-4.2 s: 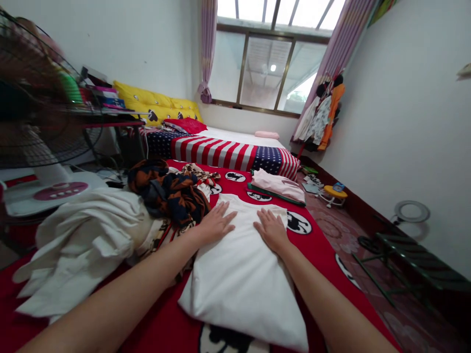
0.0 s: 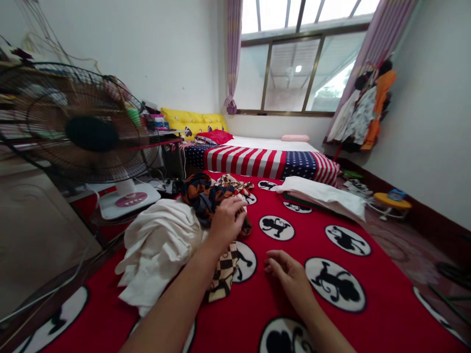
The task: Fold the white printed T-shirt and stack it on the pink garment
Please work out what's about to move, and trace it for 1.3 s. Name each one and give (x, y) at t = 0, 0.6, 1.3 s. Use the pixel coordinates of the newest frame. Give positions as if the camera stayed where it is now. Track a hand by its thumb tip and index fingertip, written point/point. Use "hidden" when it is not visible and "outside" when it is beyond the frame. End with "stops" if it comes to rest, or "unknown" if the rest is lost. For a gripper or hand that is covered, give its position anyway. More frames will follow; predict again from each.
navy and orange patterned garment: (210, 199) (222, 196) (284, 232)
left hand: (243, 214)/(247, 207) (259, 217)/(257, 209) (243, 233)/(252, 219)
right hand: (269, 258)/(267, 256) (275, 258)/(273, 242) (349, 244)/(357, 241)

